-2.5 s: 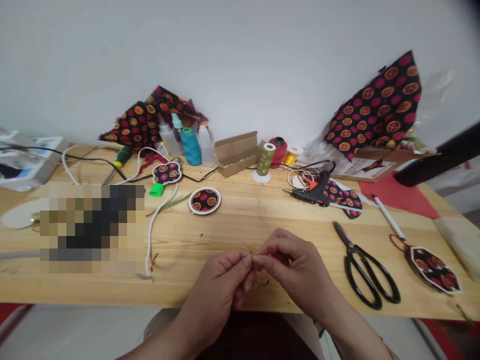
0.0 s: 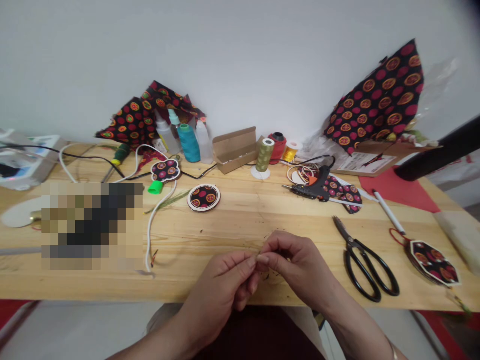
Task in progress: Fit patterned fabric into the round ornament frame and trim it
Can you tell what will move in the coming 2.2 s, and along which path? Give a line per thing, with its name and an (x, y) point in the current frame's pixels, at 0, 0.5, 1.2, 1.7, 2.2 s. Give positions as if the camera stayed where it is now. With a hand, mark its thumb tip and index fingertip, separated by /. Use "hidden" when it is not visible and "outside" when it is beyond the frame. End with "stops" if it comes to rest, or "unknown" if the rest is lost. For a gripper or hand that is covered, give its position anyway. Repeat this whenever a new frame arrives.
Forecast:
left hand: (260, 257)/(257, 285) (261, 260)/(263, 283) (259, 258)/(256, 287) (260, 261)/(264, 285) (258, 255)/(266, 273)
right hand: (261, 257)/(265, 264) (263, 252)/(267, 263) (261, 273)/(252, 257) (260, 255)/(266, 268) (263, 252)/(268, 267)

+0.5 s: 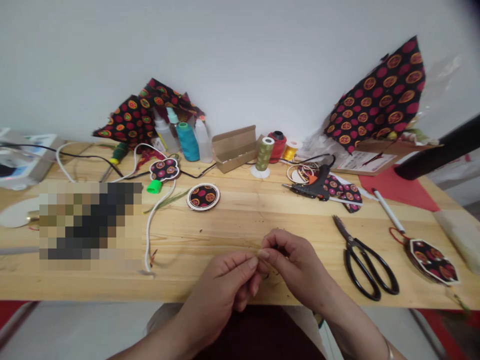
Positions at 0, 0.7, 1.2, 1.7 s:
left hand: (261, 259)/(263, 283) (259, 257)/(256, 287) (260, 260)/(264, 284) (258, 255)/(266, 273)
right hand: (263, 252)/(267, 262) (261, 273)/(252, 256) (260, 254)/(266, 267) (263, 251)/(268, 266)

